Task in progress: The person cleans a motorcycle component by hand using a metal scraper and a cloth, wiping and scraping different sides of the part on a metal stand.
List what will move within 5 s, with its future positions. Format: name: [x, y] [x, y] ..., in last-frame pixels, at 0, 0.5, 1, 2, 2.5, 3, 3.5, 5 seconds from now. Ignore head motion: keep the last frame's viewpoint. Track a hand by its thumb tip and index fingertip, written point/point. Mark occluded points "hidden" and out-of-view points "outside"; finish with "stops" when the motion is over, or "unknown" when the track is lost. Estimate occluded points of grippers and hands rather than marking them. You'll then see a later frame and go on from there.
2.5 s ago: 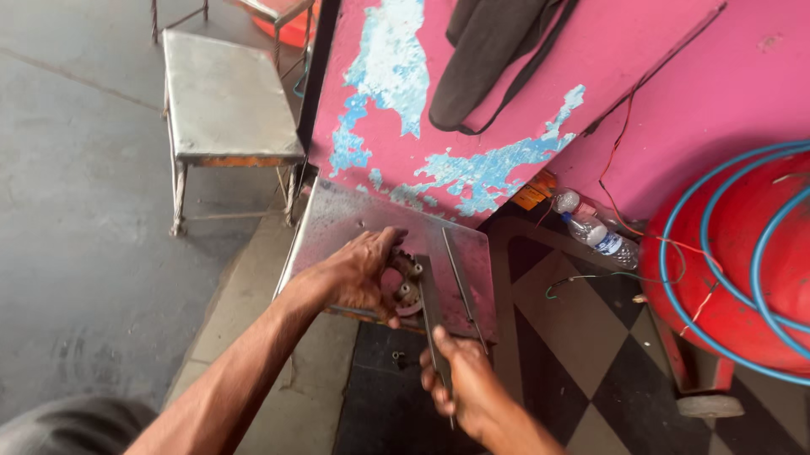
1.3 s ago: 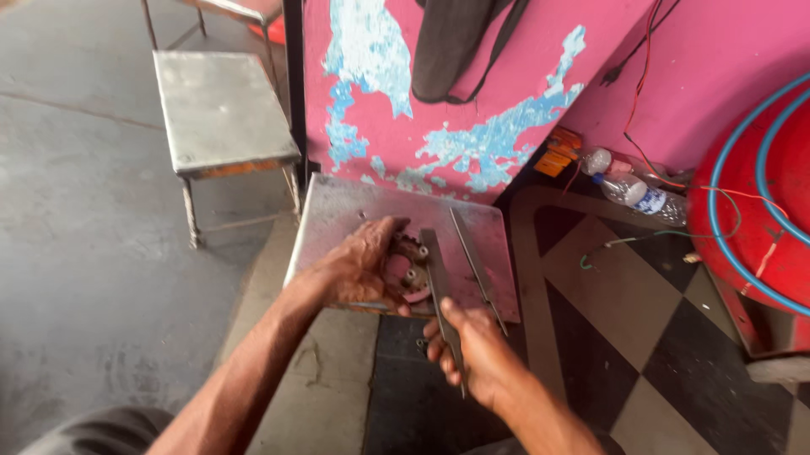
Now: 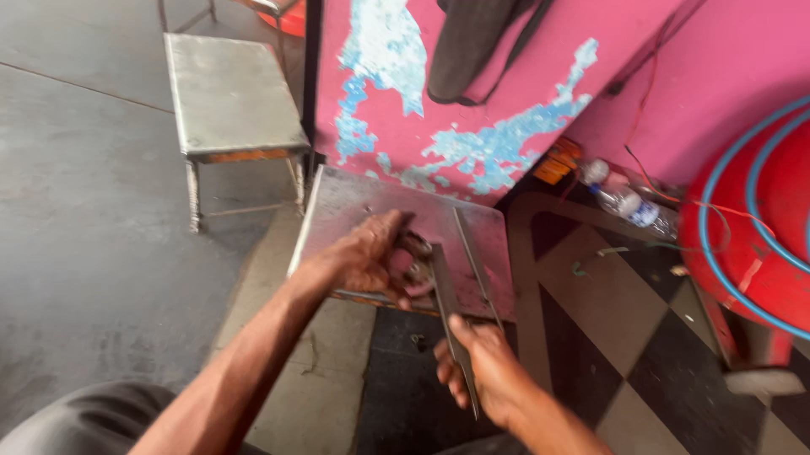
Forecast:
round toothed metal clutch hub: [408, 264] [405, 265] [402, 260] [397, 260] [395, 260] [396, 253] [405, 255] [401, 261]
wide flat metal file: [451, 316] [477, 300] [448, 292] [436, 296] [430, 290] [437, 292] [443, 297] [436, 293]
left hand: [398, 306]/[407, 213] [401, 311]/[408, 215] [407, 310]/[386, 206] [406, 303]/[381, 203] [396, 302]/[380, 208] [398, 300]/[387, 214] [401, 300]/[389, 206] [394, 311]/[392, 215]
right hand: [455, 318]/[441, 358] [473, 316]/[470, 333] [444, 316]/[461, 289] [439, 317]/[446, 282] [436, 312]/[444, 276] [441, 325]/[448, 287] [439, 315]/[450, 277] [442, 313]/[457, 279]

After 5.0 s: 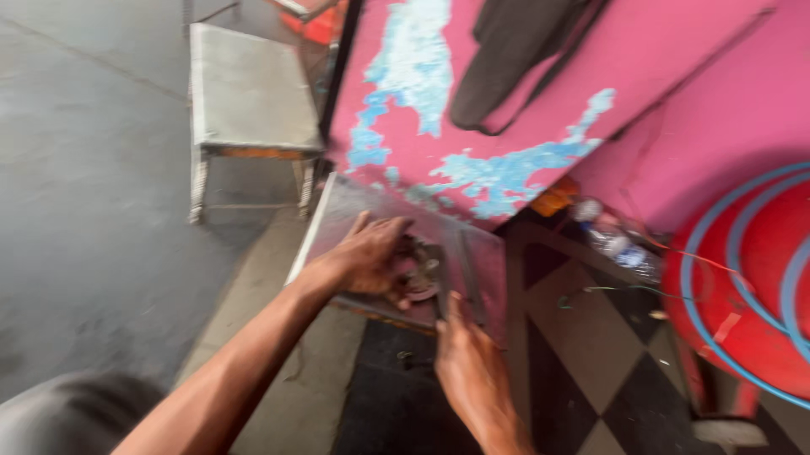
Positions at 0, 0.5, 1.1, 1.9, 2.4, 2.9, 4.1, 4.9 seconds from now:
wide flat metal file: [444, 303] [446, 302] [447, 297] [442, 290] [442, 303] [450, 319] [445, 296] [475, 306]
right hand: [448, 324]/[465, 293] [442, 323]/[455, 295] [447, 324]/[462, 292] [442, 319]/[457, 289] [439, 325]/[452, 295] [443, 349]/[456, 310] [448, 321]/[461, 286] [473, 336]/[483, 305]

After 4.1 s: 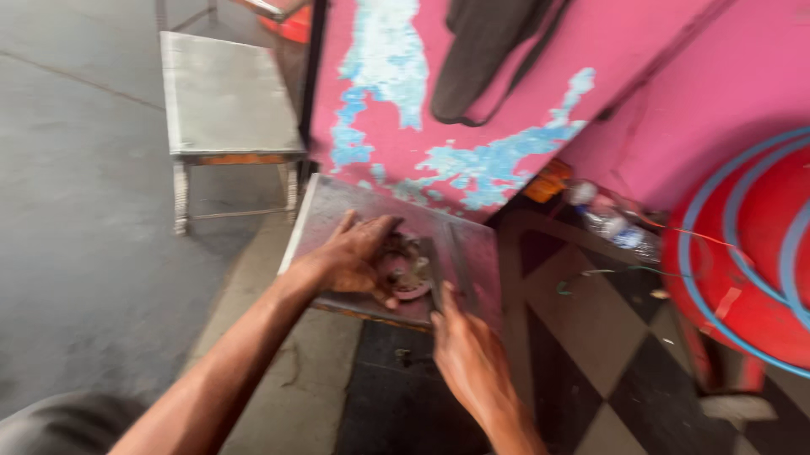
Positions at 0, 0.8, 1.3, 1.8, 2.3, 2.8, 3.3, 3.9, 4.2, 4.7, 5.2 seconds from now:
wide flat metal file: [438, 294] [469, 302] [457, 306] [438, 301] [431, 292] [434, 291] [431, 311] [430, 285] [426, 290] [430, 302] [435, 308]
left hand: [388, 313]/[397, 220] [410, 314]/[394, 214] [405, 308]/[390, 211] [407, 310]/[385, 227] [404, 307]/[387, 217] [408, 309]/[389, 221] [398, 305]/[382, 217] stops
right hand: [443, 320]/[454, 283] [468, 334]/[477, 301] [450, 335]/[466, 302] [438, 318]/[451, 289] [433, 317]/[447, 286] [427, 311]/[442, 286] [420, 333]/[437, 297] [415, 303]/[432, 277] [418, 315]/[436, 288] [416, 321]/[436, 294] [422, 333]/[441, 302]

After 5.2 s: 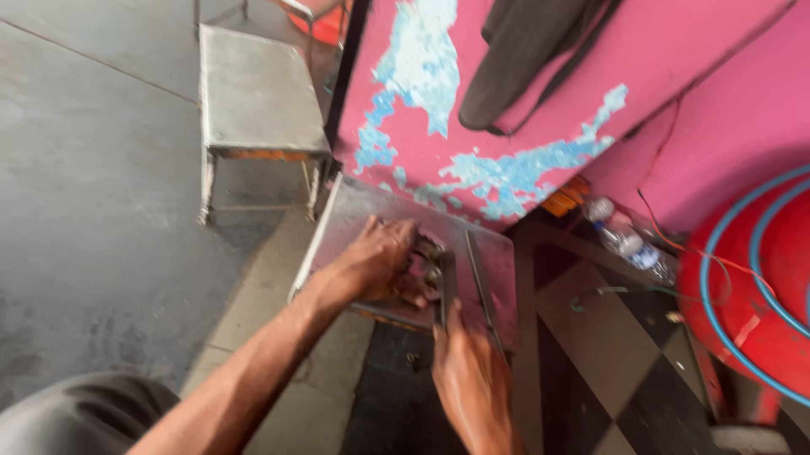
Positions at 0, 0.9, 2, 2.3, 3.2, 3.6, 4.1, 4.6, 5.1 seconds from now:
round toothed metal clutch hub: [418, 267] [415, 268] [413, 268] [412, 267] [415, 264] [414, 267] [421, 266] [427, 256] [432, 253]
wide flat metal file: [451, 310] [453, 284] [448, 289] [448, 289] [449, 284] [450, 288] [511, 345] [491, 338] [486, 341]
left hand: [416, 308]/[406, 219] [420, 307]/[411, 217] [413, 311]/[404, 220] [413, 310]/[405, 220] [416, 305]/[407, 215] [414, 309]/[406, 217] [423, 311]/[416, 221] [461, 307]/[463, 262] [460, 299]/[457, 279]
right hand: [437, 334]/[456, 304] [440, 302]/[456, 277] [436, 304]/[451, 281] [438, 314]/[456, 287] [434, 302]/[450, 280] [435, 302]/[451, 280] [506, 380]/[524, 357] [483, 375]/[495, 348] [478, 381]/[487, 355]

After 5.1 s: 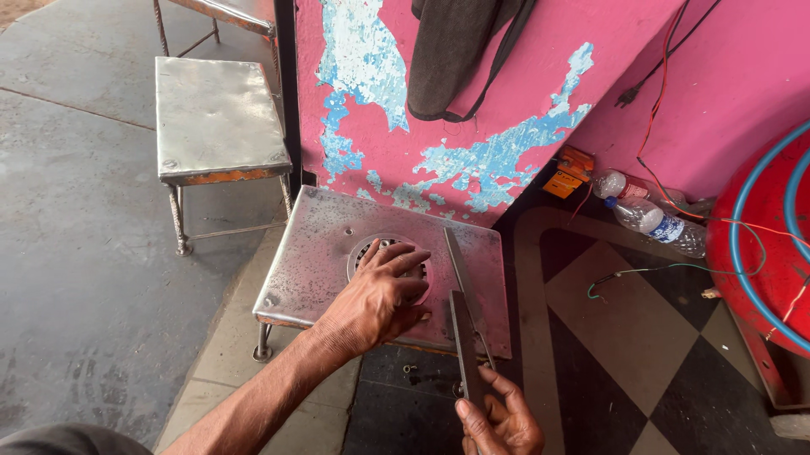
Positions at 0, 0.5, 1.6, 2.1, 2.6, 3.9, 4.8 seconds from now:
round toothed metal clutch hub: [389, 269] [392, 271] [401, 274] [402, 275] [395, 269] [401, 258] [410, 248]
wide flat metal file: [467, 360] [465, 364] [466, 361] [465, 362] [465, 358] [372, 339] [372, 339]
left hand: [423, 317]/[420, 296] [420, 316]/[420, 286] [409, 323]/[425, 250] [402, 324]/[419, 235] [406, 320]/[396, 217] [378, 246]/[376, 221] [385, 286]/[398, 239]
right hand: [462, 407]/[475, 375] [458, 403]/[473, 379] [454, 404]/[460, 388] [453, 398]/[459, 386] [454, 392]/[465, 376] [435, 282]/[432, 270] [411, 295]/[422, 269]

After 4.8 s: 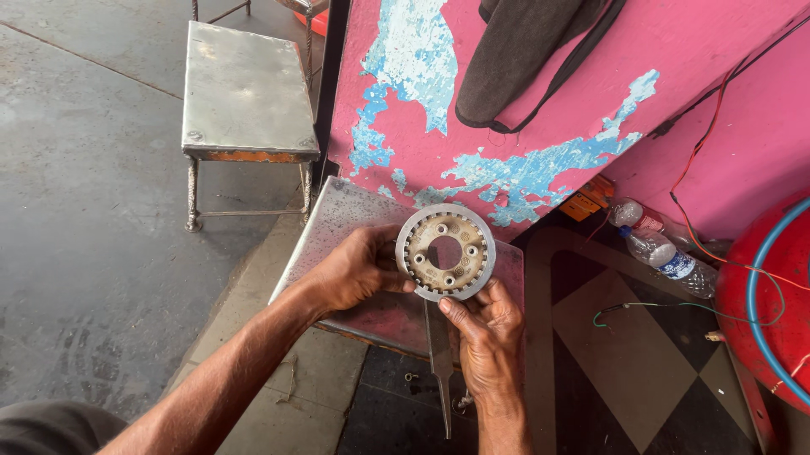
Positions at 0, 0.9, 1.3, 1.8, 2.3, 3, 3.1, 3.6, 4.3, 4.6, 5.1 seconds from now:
round toothed metal clutch hub: [444, 253] [440, 253] [438, 254] [411, 255] [366, 268] [392, 283] [391, 283] [398, 284] stops
wide flat metal file: [439, 350] [439, 350] [439, 350] [439, 350] [439, 350] [452, 294] [451, 295] [453, 287] [496, 290] stops
thin pointed metal file: [479, 282] [479, 282] [479, 282] [479, 282] [479, 282] [479, 282] [479, 282] [479, 282] [507, 280] [442, 311] [438, 293]
left hand: [414, 288]/[430, 241] [423, 298]/[412, 231] [411, 272]/[418, 234] [385, 247]/[394, 229] [349, 237]/[356, 244] [376, 266]/[365, 247] [389, 286]/[370, 245] [404, 343]/[388, 240] [403, 346]/[385, 235] [406, 343]/[383, 231] [408, 342]/[392, 241]
right hand: [442, 301]/[454, 275] [440, 301]/[444, 275] [441, 301]/[445, 272] [472, 298]/[487, 275] [440, 330]/[478, 312] [484, 317]/[499, 315] [483, 315]/[497, 315] [448, 301]/[481, 295] [496, 304]/[519, 295] [444, 344]/[452, 307] [434, 333]/[442, 297]

